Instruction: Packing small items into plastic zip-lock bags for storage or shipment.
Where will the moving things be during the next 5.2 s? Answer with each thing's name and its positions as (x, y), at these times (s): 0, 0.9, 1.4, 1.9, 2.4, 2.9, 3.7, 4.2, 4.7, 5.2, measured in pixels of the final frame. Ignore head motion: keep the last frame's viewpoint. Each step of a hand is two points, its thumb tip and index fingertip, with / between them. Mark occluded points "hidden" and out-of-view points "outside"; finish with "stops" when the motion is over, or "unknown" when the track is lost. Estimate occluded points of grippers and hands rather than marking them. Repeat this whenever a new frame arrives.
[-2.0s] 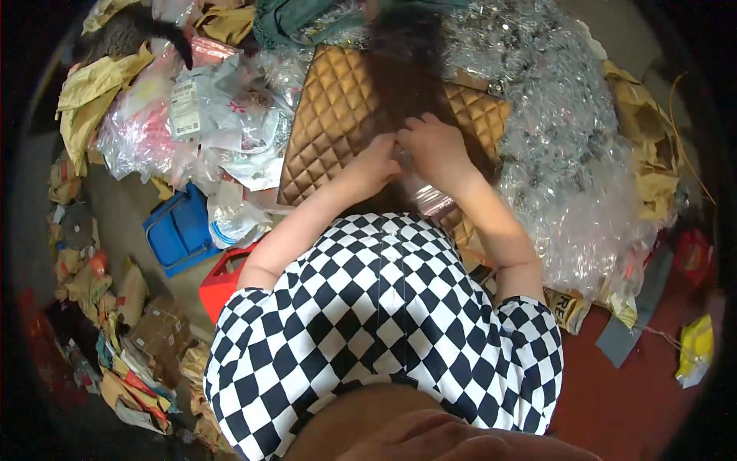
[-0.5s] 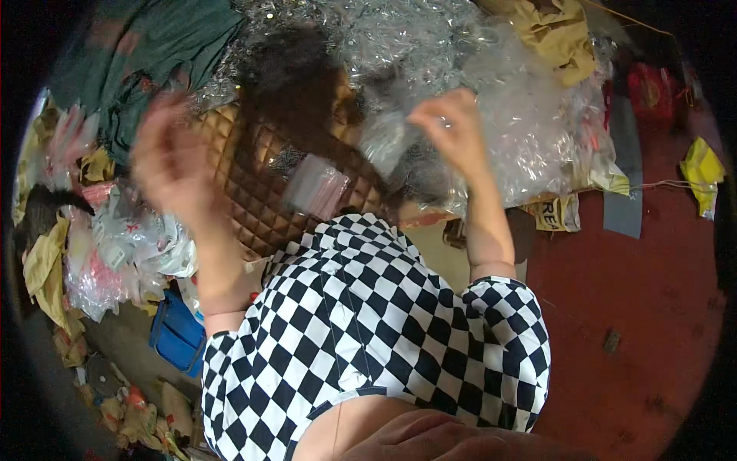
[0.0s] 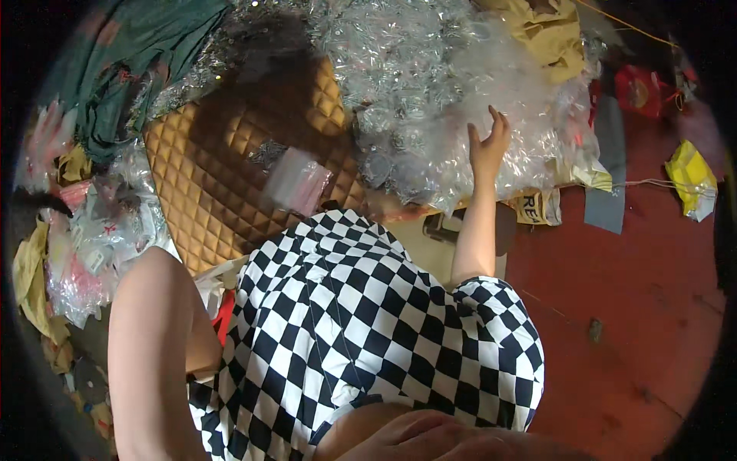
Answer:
bunch of small clear packets of metal parts: (267, 153) (258, 166) (247, 102) (243, 41) (137, 118) (142, 131) (176, 147) (210, 189) (230, 245) (262, 222)
clear zip-lock bag: hidden hidden hidden hidden (253, 224) (248, 246) (178, 229) (201, 204) (263, 219) (286, 200)
right hand: (473, 127)/(493, 109) (284, 152)/(285, 130) (281, 100)/(281, 89) (275, 31)/(272, 19) (159, 114)/(154, 96) (166, 121)/(164, 100) (241, 143)/(225, 127) (273, 152)/(267, 150) (279, 210)/(266, 189) (306, 214)/(289, 190)

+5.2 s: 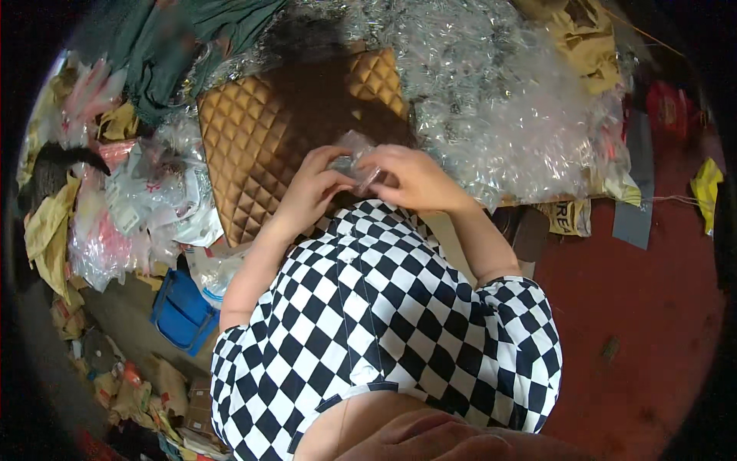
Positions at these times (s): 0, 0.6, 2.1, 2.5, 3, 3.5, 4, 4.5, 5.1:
clear zip-lock bag: hidden hidden (232, 151) (240, 193) (269, 166) (325, 188) (350, 170) hidden hidden
bunch of small clear packets of metal parts: hidden hidden (271, 90) (207, 89) (291, 142) (326, 177) (351, 164) hidden hidden
left hand: (348, 190)/(353, 179) (330, 197)/(336, 186) (238, 174)/(232, 168) (247, 216)/(227, 195) (265, 189)/(268, 176) (318, 210)/(326, 202) (333, 180)/(344, 166) (334, 196)/(339, 184) (305, 177)/(308, 168)
right hand: (374, 181)/(361, 157) (474, 84)/(477, 66) (270, 83)/(263, 71) (202, 101)/(205, 84) (303, 138)/(295, 130) (339, 192)/(315, 165) (373, 187)/(361, 179) (492, 122)/(503, 112) (404, 70)/(402, 64)

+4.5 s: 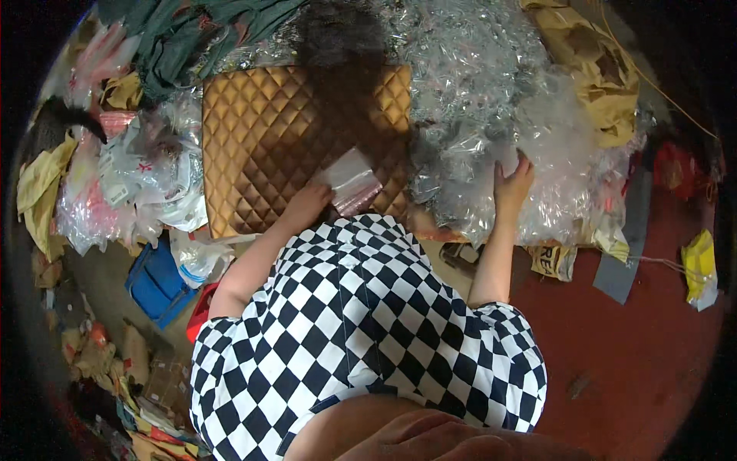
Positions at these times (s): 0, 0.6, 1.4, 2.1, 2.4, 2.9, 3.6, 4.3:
clear zip-lock bag: hidden (312, 181) (233, 177) (233, 188) (243, 152) (300, 184) (320, 203) (437, 128)
bunch of small clear packets of metal parts: hidden (419, 82) (335, 35) (232, 72) (273, 128) (302, 179) (322, 204) (437, 131)
left hand: (325, 203)/(331, 192) (297, 183)/(301, 175) (229, 173)/(221, 172) (219, 192)/(214, 177) (239, 178)/(242, 167) (296, 205)/(306, 199) (308, 223)/(313, 218) (323, 161)/(325, 138)
right hand: (500, 160)/(514, 152) (420, 88)/(419, 81) (343, 19)/(340, 14) (231, 81)/(237, 66) (278, 131)/(282, 122) (310, 186)/(304, 160) (329, 206)/(323, 186) (476, 139)/(472, 133)

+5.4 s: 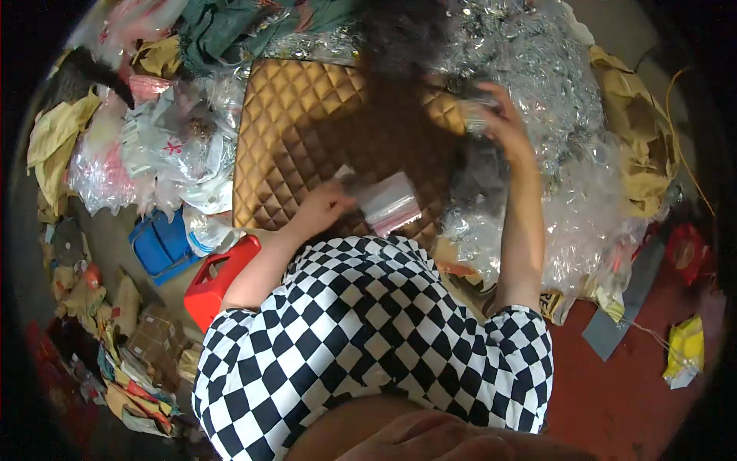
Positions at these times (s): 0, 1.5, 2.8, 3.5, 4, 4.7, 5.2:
clear zip-lock bag: (349, 184) (242, 177) (366, 228) hidden hidden hidden hidden
bunch of small clear packets of metal parts: (478, 113) (305, 66) (375, 230) hidden hidden hidden hidden
clear zip-lock bag: hidden hidden hidden hidden (373, 203) (303, 205) (279, 156)
left hand: (349, 206)/(350, 201) (237, 181)/(231, 179) (353, 241)/(366, 237) (352, 216)/(364, 207) (350, 203)/(361, 195) (308, 212)/(300, 211) (275, 175)/(273, 166)
right hand: (482, 106)/(487, 88) (307, 70)/(309, 55) (372, 242)/(370, 224) (564, 229)/(572, 227) (559, 153)/(563, 147) (387, 39)/(396, 20) (291, 37)/(297, 13)

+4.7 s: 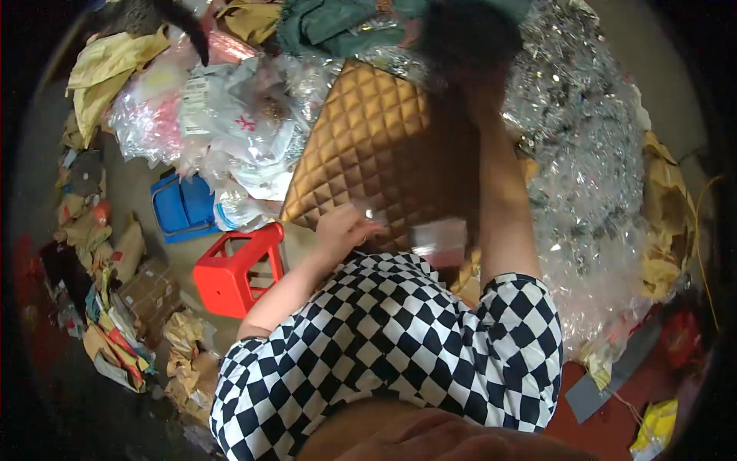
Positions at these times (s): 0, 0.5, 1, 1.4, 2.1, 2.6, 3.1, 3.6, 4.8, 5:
clear zip-lock bag: (371, 219) (358, 166) (338, 176) (364, 182) (422, 214) (468, 242) hidden hidden hidden hidden
bunch of small clear packets of metal parts: hidden (389, 57) (433, 133) (452, 187) (460, 216) (467, 244) hidden hidden hidden hidden
small clear packet of metal parts: hidden hidden (395, 117) (403, 148) stops
clear zip-lock bag: hidden hidden hidden hidden hidden hidden hidden hidden (355, 164) (339, 154)
bunch of small clear packets of metal parts: hidden hidden hidden hidden hidden hidden hidden (575, 164) (444, 145) (447, 158)
left hand: (374, 227)/(367, 224) (350, 183)/(350, 175) (326, 186)/(326, 164) (348, 196)/(356, 185) (404, 269)/(421, 271) (437, 230)/(466, 222) (404, 238)/(418, 235) (413, 246)/(414, 235) (349, 185)/(347, 180) (325, 195)/(325, 175)
right hand: (471, 75)/(483, 59) (383, 48)/(392, 25) (434, 142)/(436, 129) (453, 201)/(458, 183) (426, 261)/(421, 240) (498, 263)/(501, 255) (592, 250)/(607, 247) (587, 163)/(584, 157) (437, 151)/(440, 133) (407, 153)/(420, 132)

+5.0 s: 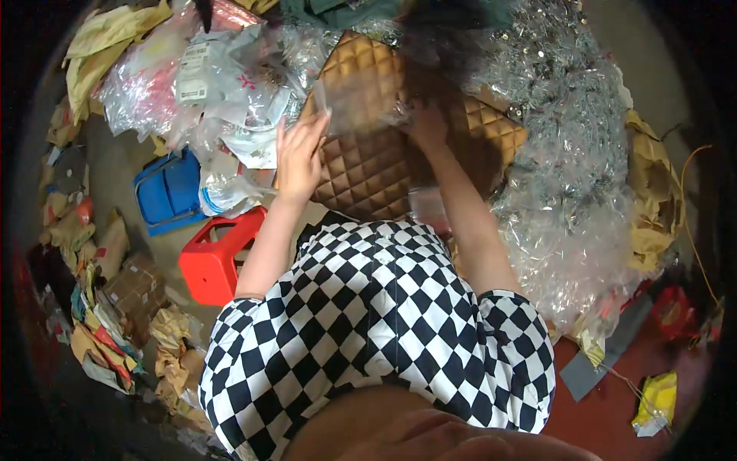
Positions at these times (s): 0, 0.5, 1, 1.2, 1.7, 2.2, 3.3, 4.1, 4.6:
small clear packet of metal parts: (400, 113) (422, 128) (454, 152) (473, 168) hidden hidden hidden hidden hidden
clear zip-lock bag: (346, 101) (399, 174) (437, 200) (422, 196) (415, 206) (428, 217) hidden hidden hidden
bunch of small clear packets of metal parts: (445, 122) (456, 153) (469, 198) (481, 200) (421, 208) hidden hidden hidden hidden
clear zip-lock bag: hidden hidden hidden hidden hidden hidden hidden (418, 173) (386, 158)
left hand: (328, 143)/(331, 120) (380, 186)/(393, 173) (403, 208)/(421, 205) (395, 196)/(409, 192) (396, 210)/(411, 206) (413, 218)/(430, 219) (414, 209)/(412, 203) (410, 155)/(412, 154) (388, 153)/(378, 144)
right hand: (405, 119)/(417, 99) (416, 173)/(420, 161) (457, 194)/(466, 185) (487, 186)/(492, 180) (423, 209)/(429, 197) (433, 216)/(439, 193) (576, 192)/(585, 182) (533, 66)/(534, 62) (536, 72)/(542, 65)

